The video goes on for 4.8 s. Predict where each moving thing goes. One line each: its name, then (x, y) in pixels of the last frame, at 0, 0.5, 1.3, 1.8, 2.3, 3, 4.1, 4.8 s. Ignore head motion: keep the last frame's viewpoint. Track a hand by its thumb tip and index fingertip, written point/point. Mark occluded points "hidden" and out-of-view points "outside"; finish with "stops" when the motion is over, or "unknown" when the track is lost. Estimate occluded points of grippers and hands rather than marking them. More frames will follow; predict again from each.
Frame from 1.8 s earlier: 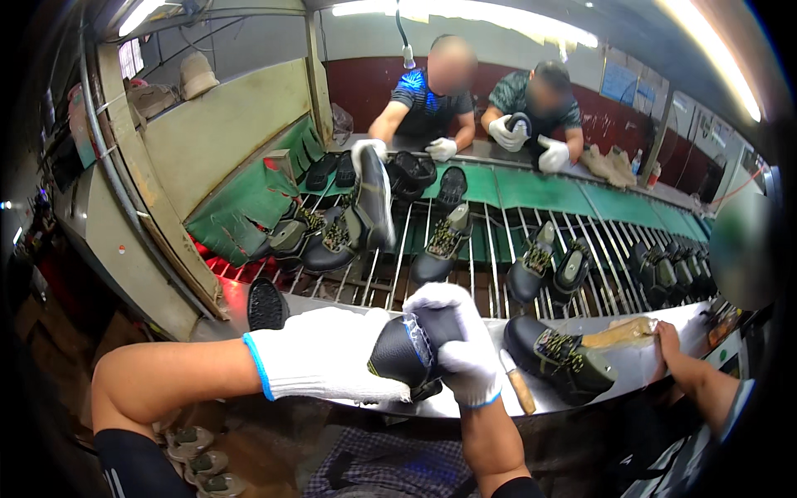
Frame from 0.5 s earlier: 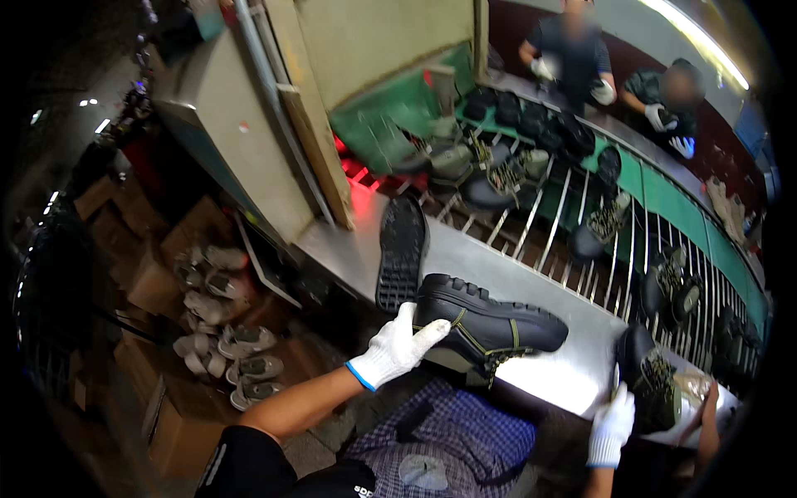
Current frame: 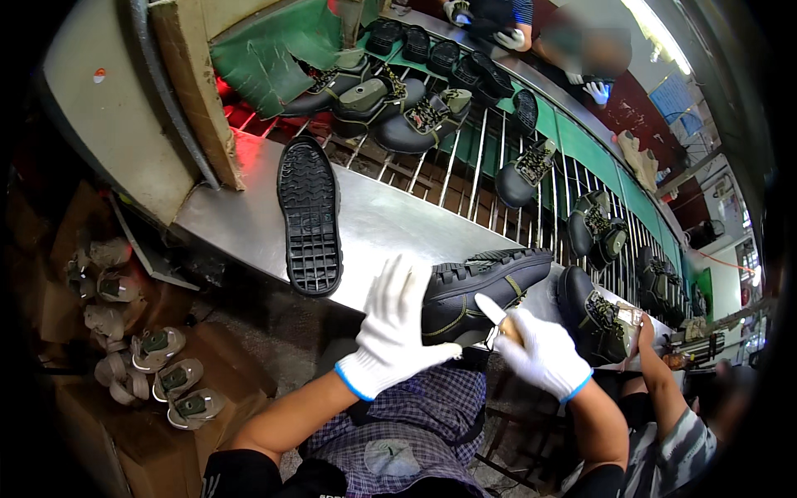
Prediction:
black safety shoe with yellow laces: (477, 294) (479, 268) (500, 272) (572, 276) (479, 295) (502, 300) (476, 288) (496, 304)
wooden-handled knife: (502, 320) (436, 329) (532, 313) (540, 312) (515, 321) (532, 321) (541, 319) (552, 326)
left hand: (452, 346)/(421, 265) (448, 309)/(424, 263) (469, 308)/(470, 227) (545, 298)/(583, 230) (431, 302)/(444, 232) (468, 302)/(481, 248) (462, 368)/(508, 330) (464, 370)/(514, 328)
right hand: (497, 342)/(509, 318) (441, 347)/(458, 341) (514, 317)/(523, 315) (528, 311)/(527, 307) (502, 340)/(517, 319) (525, 334)/(532, 317) (531, 331)/(548, 317) (507, 308)/(502, 313)

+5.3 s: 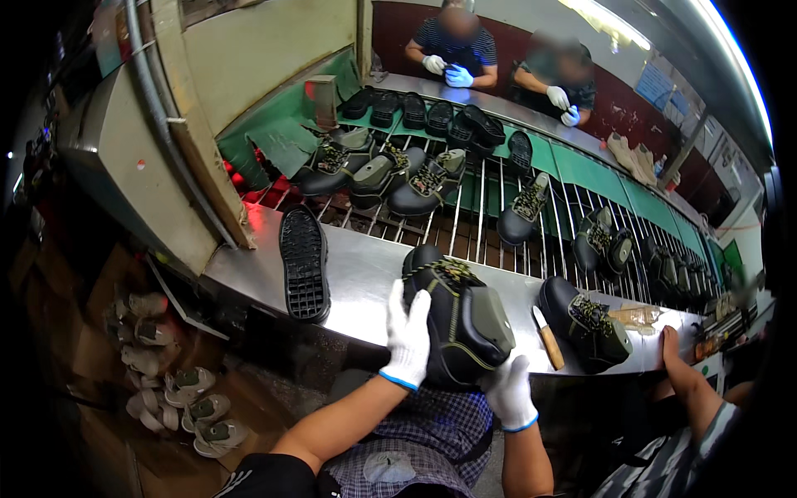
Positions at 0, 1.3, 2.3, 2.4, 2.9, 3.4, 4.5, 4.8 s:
black safety shoe with yellow laces: (456, 317) (625, 300) (655, 343) (656, 338) (653, 297) (653, 297) hidden hidden
black safety shoe upper with yellow laces: (619, 253) (619, 253) (619, 253) (619, 253) (619, 253) (630, 246) (496, 350) (488, 359)
left hand: (422, 292)/(400, 279) (538, 292)/(518, 250) (314, 274)/(313, 251) (289, 271)/(285, 246) (295, 299)/(278, 271) (280, 310)/(270, 280) (480, 319)/(473, 294) (468, 319)/(475, 309)
right hand: (495, 351)/(482, 342) (611, 332)/(598, 306) (654, 364)/(676, 351) (660, 355)/(677, 345) (625, 268)/(641, 268) (622, 262)/(631, 267) (523, 407)/(487, 373) (500, 397)/(462, 377)

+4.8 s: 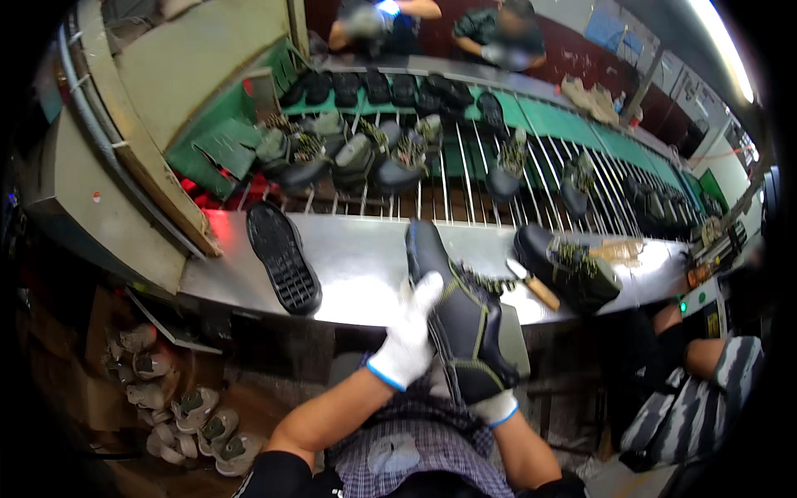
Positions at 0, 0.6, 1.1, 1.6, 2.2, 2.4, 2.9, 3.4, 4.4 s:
black safety shoe upper with yellow laces: (466, 317) (440, 366) (468, 355) (482, 397) (464, 412) (463, 413) (464, 412) (481, 411) (458, 392)
black rubber sole: (283, 256) (272, 264) (352, 273) (449, 353) (454, 348) (456, 349) (457, 354) (480, 358) (452, 349)
left hand: (436, 281)/(444, 270) (255, 206)/(224, 195) (312, 214)/(333, 206) (463, 328)/(480, 329) (482, 323)/(496, 322) (490, 326)/(507, 326) (494, 332)/(508, 333) (532, 319)/(538, 327) (438, 380)/(449, 334)
right hand: (490, 354)/(448, 341) (470, 362)/(440, 361) (494, 340)/(439, 350) (509, 381)/(458, 383) (495, 398)/(452, 402) (494, 399)/(453, 402) (494, 398)/(454, 400) (515, 391)/(469, 384) (489, 380)/(477, 318)

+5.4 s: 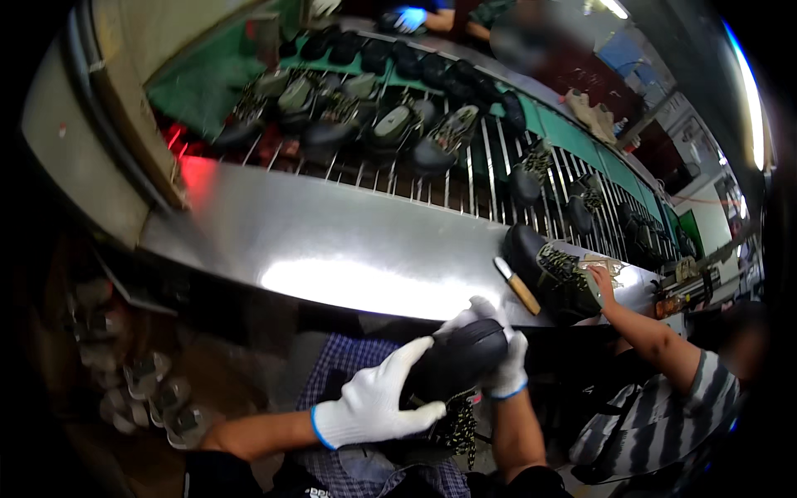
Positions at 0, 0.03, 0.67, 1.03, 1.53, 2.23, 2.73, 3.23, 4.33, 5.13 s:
black safety shoe upper with yellow laces: (451, 386) (450, 384) (390, 376) (388, 370) (393, 374) (385, 370) (365, 261) (415, 246) (472, 246) (510, 288)
black rubber sole: (448, 341) (451, 339) (428, 330) (433, 364) hidden hidden (403, 222) (491, 227) (515, 241) (419, 228)
left hand: (433, 403)/(422, 334) (437, 407)/(422, 334) (394, 344)/(408, 304) (410, 335)/(422, 292) (422, 300)/(423, 297) (371, 278)/(387, 265) (350, 281)/(337, 202) (407, 302)/(391, 194) (474, 311)/(408, 237) (492, 329)/(487, 229)
right hand: (499, 340)/(458, 313) (494, 331)/(457, 314) (435, 344)/(446, 315) (417, 315)/(418, 306) (428, 366)/(445, 326) (399, 352)/(432, 268) (438, 335)/(461, 266) (538, 242)/(508, 177) (527, 257)/(505, 203) (536, 232)/(527, 220)

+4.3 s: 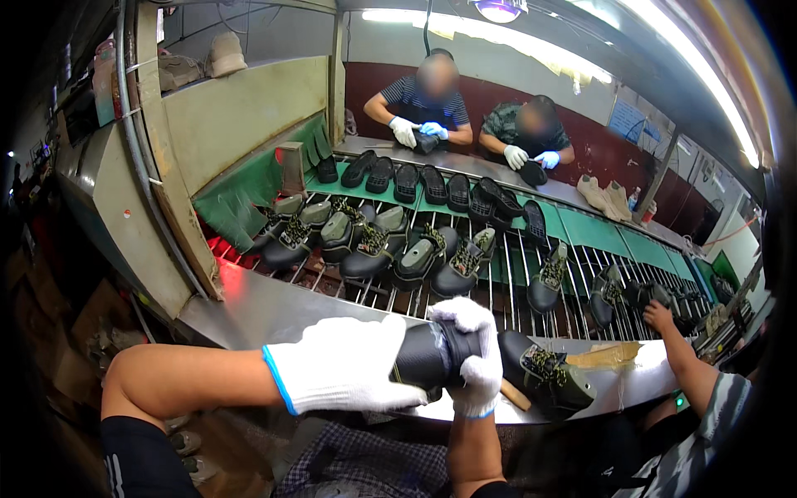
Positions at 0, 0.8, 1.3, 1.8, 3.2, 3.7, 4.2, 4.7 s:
wooden-handled knife: (512, 393) (512, 393) (499, 386) (485, 377) (402, 372) (411, 343) (480, 324) (462, 335)
black safety shoe upper with yellow laces: (423, 356) (459, 387) (349, 355) (362, 357) (379, 360) stops
black rubber sole: (461, 351) (400, 342) (375, 336) (368, 333) (386, 329) (395, 326) (391, 329) (395, 323)
left hand: (423, 402)/(380, 349) (447, 418)/(444, 343) (318, 336)/(304, 305) (323, 397)/(300, 372) (361, 386)/(342, 328) (412, 351)/(401, 308) (409, 356)/(404, 312) (404, 354)/(400, 312)
right hand: (463, 363)/(455, 322) (475, 343)/(473, 333) (485, 382)/(491, 362) (483, 398)/(489, 388) (402, 393)/(421, 388) (410, 351)/(424, 351) (476, 347)/(492, 336) (453, 350)/(454, 358)

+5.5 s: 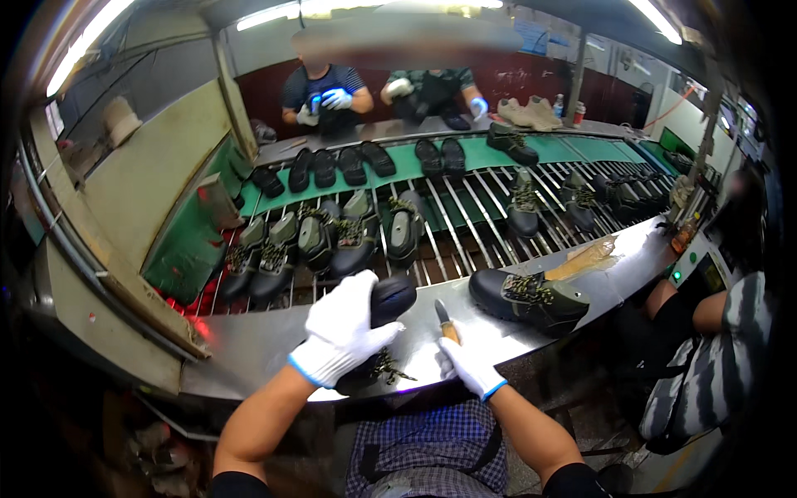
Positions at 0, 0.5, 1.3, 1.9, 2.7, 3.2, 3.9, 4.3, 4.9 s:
wooden-handled knife: (447, 326) (408, 354) (377, 352) hidden hidden (487, 329) (487, 329) hidden hidden
black safety shoe upper with yellow laces: (374, 336) (371, 358) (373, 357) (369, 361) (356, 355) (373, 453) (565, 263) (569, 221) (565, 223)
black rubber sole: (376, 298) (364, 328) (373, 325) (330, 344) (342, 329) (398, 426) (605, 268) (586, 218) (575, 217)
left hand: (391, 329)/(369, 284) (336, 374)/(315, 332) (343, 371)/(343, 336) (393, 348)/(375, 301) (308, 369)/(273, 333) (335, 380)/(344, 380) (355, 326)/(355, 303) (452, 271)/(462, 253) (479, 247)/(469, 238)
right hand: (437, 344)/(442, 323) (415, 370)/(415, 345) (395, 375)/(386, 349) (390, 359)/(387, 346) (433, 312)/(434, 294) (410, 465)/(402, 439) (600, 277)/(579, 260) (586, 202)/(583, 207) (629, 209)/(634, 208)

